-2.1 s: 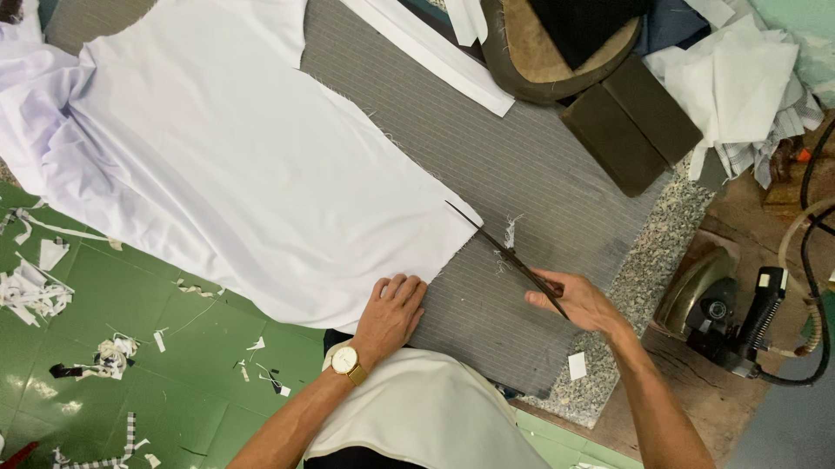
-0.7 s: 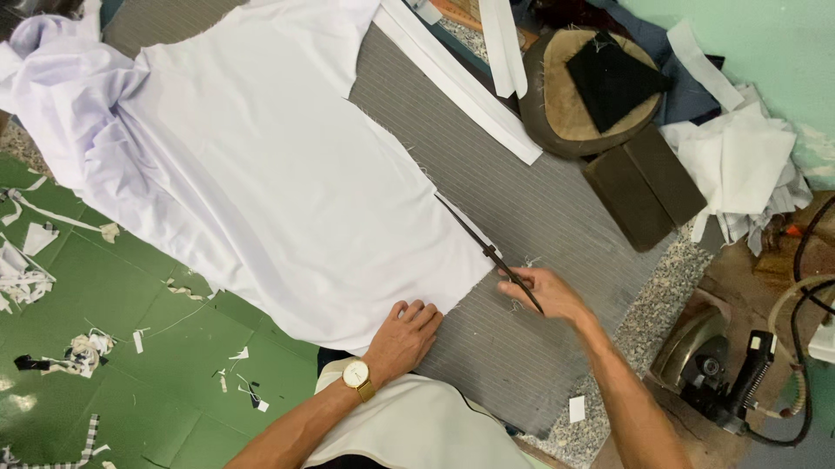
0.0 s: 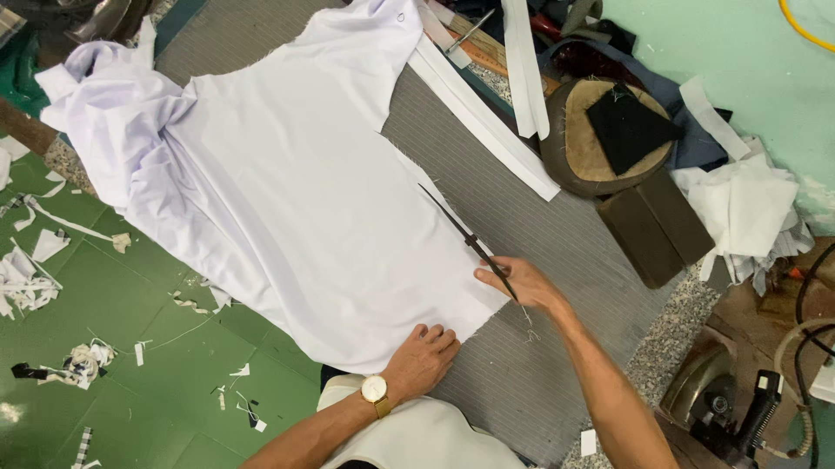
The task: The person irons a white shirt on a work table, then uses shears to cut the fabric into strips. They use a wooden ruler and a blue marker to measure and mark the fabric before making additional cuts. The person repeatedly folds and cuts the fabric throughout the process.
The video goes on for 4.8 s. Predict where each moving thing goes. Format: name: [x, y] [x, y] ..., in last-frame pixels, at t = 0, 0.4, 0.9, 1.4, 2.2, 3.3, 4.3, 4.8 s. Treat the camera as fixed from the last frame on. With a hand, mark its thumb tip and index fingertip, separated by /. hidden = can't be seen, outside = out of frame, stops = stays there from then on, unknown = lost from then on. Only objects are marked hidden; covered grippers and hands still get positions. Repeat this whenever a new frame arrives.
large dark metal shears: [472, 242] [458, 223] [432, 191] [403, 170] [370, 125] [466, 165] [577, 291] [581, 291]
white sleeve offcut: [372, 46] [372, 46] [372, 46] [372, 46] [372, 46] [364, 26] [471, 240] [498, 254]
left hand: [452, 357]/[451, 347] [454, 354]/[450, 350] [456, 368]/[451, 352] [382, 284]/[380, 273] [380, 284]/[379, 270] [374, 95]/[349, 58] [463, 224]/[444, 188] [481, 249]/[486, 239]
right hand: [476, 273]/[479, 268] [458, 250]/[464, 249] [429, 217]/[437, 226] [395, 192]/[406, 203] [356, 137]/[376, 160] [450, 198]/[462, 189] [554, 324]/[570, 319] [560, 320]/[575, 308]

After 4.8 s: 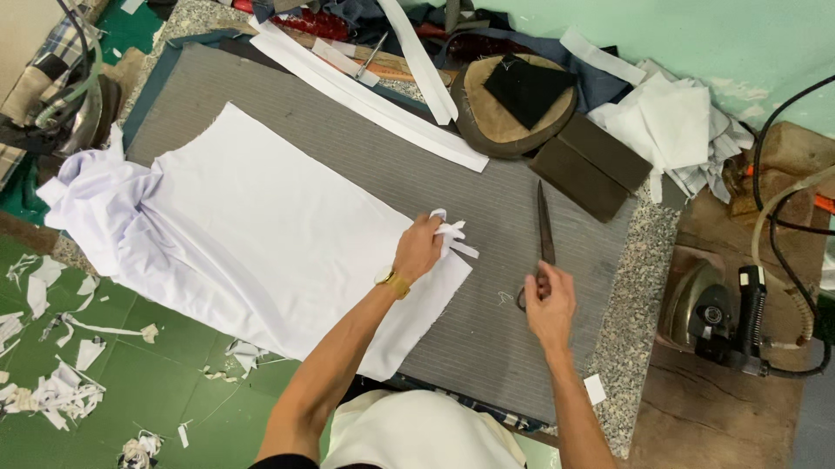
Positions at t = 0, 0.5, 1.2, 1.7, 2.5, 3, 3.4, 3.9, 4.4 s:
wooden ruler: hidden hidden hidden outside outside outside outside outside [52, 176]
white sleeve offcut: [449, 234] [297, 296] outside outside hidden hidden hidden hidden hidden
left hand: [439, 237]/[442, 227] [290, 304]/[282, 277] outside outside outside outside outside outside [87, 221]/[101, 215]
right hand: [526, 279]/[538, 264] [310, 292]/[300, 268] outside outside outside outside outside outside [55, 259]/[68, 259]

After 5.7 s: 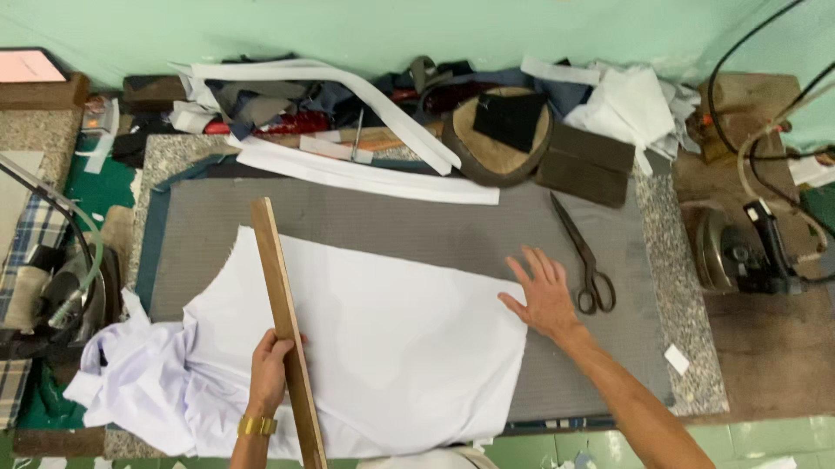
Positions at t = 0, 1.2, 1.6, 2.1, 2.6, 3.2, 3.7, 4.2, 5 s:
wooden ruler: [288, 334] [279, 297] [183, 386] [199, 370] [209, 364] stops
blue tailor's chalk: hidden hidden outside [349, 243] [311, 251] [275, 274] [278, 280] [272, 284] [268, 286]
left hand: [290, 341]/[297, 338] [288, 332]/[296, 328] [208, 385]/[195, 369] [227, 357]/[218, 339] [234, 357]/[223, 338] stops
right hand: [500, 292]/[508, 254] outside outside [354, 247]/[353, 241] [318, 259]/[314, 250] [284, 280]/[276, 270] [287, 285]/[278, 276] [281, 291]/[273, 280] [279, 290]/[269, 284]

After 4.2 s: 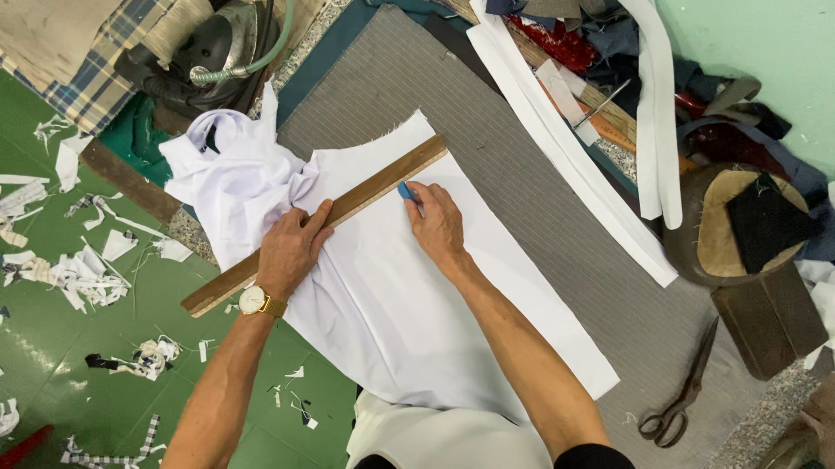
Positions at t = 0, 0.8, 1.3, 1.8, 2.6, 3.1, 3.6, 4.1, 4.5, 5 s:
wooden ruler: [314, 225] [316, 226] [315, 225] [314, 222] [455, 399] [483, 427] [487, 423] [487, 422] [487, 421] [498, 415]
blue tailor's chalk: [404, 190] [401, 191] [403, 193] [474, 264] [580, 401] [583, 412] [581, 407] [569, 401] [563, 400] [591, 397]
left hand: [330, 228]/[328, 204] [330, 228]/[330, 204] [331, 229]/[329, 205] [331, 226]/[329, 200] [460, 402]/[462, 377] [490, 432]/[490, 408] [491, 430]/[492, 408] stops
right hand: [408, 203]/[409, 187] [407, 202]/[404, 189] [407, 203]/[402, 191] [476, 278]/[477, 262] [580, 407]/[586, 397] [582, 420]/[587, 410] [579, 415]/[584, 405] [571, 409]/[572, 400] [566, 406]/[565, 398] [590, 407]/[593, 396]

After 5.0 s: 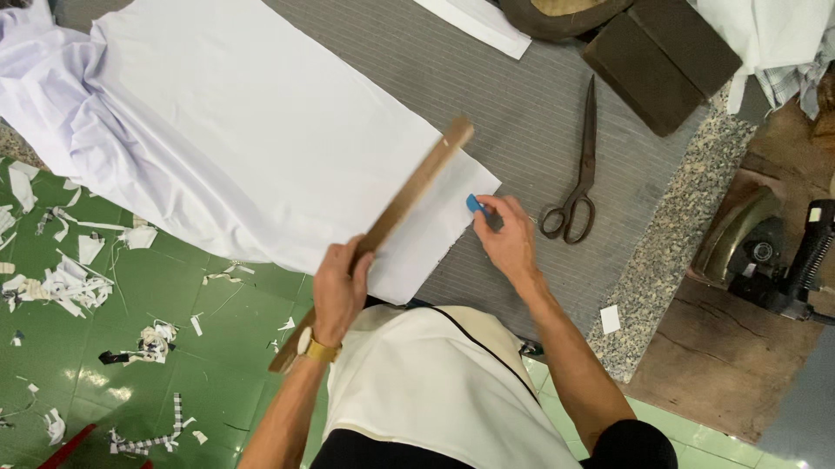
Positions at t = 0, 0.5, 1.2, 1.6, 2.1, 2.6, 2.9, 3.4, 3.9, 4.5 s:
wooden ruler: [372, 242] [314, 161] [351, 171] [359, 166] [366, 169] [369, 165] [359, 162] [287, 150] [261, 97] [275, 101]
blue tailor's chalk: [474, 203] [490, 201] [460, 187] [410, 157] [259, 74] [274, 83] [401, 179] [507, 183] [325, 66] outside
left hand: [367, 252]/[359, 234] [334, 179]/[321, 174] [344, 168]/[336, 169] [349, 161]/[343, 164] [355, 165]/[350, 168] [355, 165]/[350, 168] [350, 160]/[344, 165] [276, 141]/[267, 151] [239, 84]/[236, 88] [246, 84]/[246, 89]
right hand: [476, 215]/[475, 201] [493, 211]/[494, 197] [466, 199]/[467, 185] [415, 168]/[412, 154] [272, 84]/[260, 62] [287, 97]/[276, 83] [410, 187]/[398, 176] [515, 197]/[519, 178] [337, 84]/[329, 61] [186, 13]/outside

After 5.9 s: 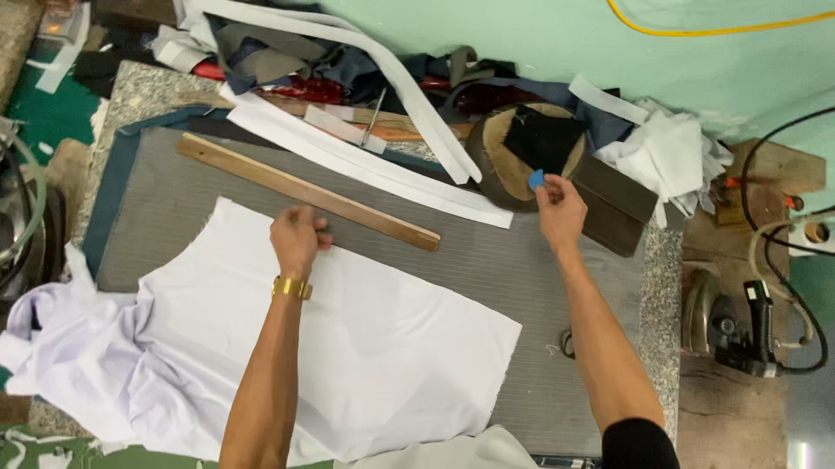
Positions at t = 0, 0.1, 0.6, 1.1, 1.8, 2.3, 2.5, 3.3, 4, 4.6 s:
large dark metal shears: [571, 331] [571, 331] [580, 288] [599, 309] [581, 408] [561, 405] [560, 409] [566, 417] [554, 404] [533, 396]
blue tailor's chalk: [536, 180] [526, 165] stops
left hand: [310, 211]/[308, 212] [325, 236]/[325, 234] [433, 395]/[428, 375] [502, 393]/[493, 363] [495, 420]/[483, 397] [488, 418]/[483, 397] [492, 417]/[481, 401] [495, 411]/[483, 401] [486, 425]/[480, 413] [485, 422]/[480, 414]
right hand: [536, 190]/[544, 178] [531, 175]/[537, 165] [576, 320]/[578, 307] [591, 334]/[597, 306] [611, 424]/[595, 404] [583, 425]/[570, 396] [582, 426]/[569, 398] [590, 437]/[575, 410] [577, 428]/[566, 399] [552, 414]/[545, 388]

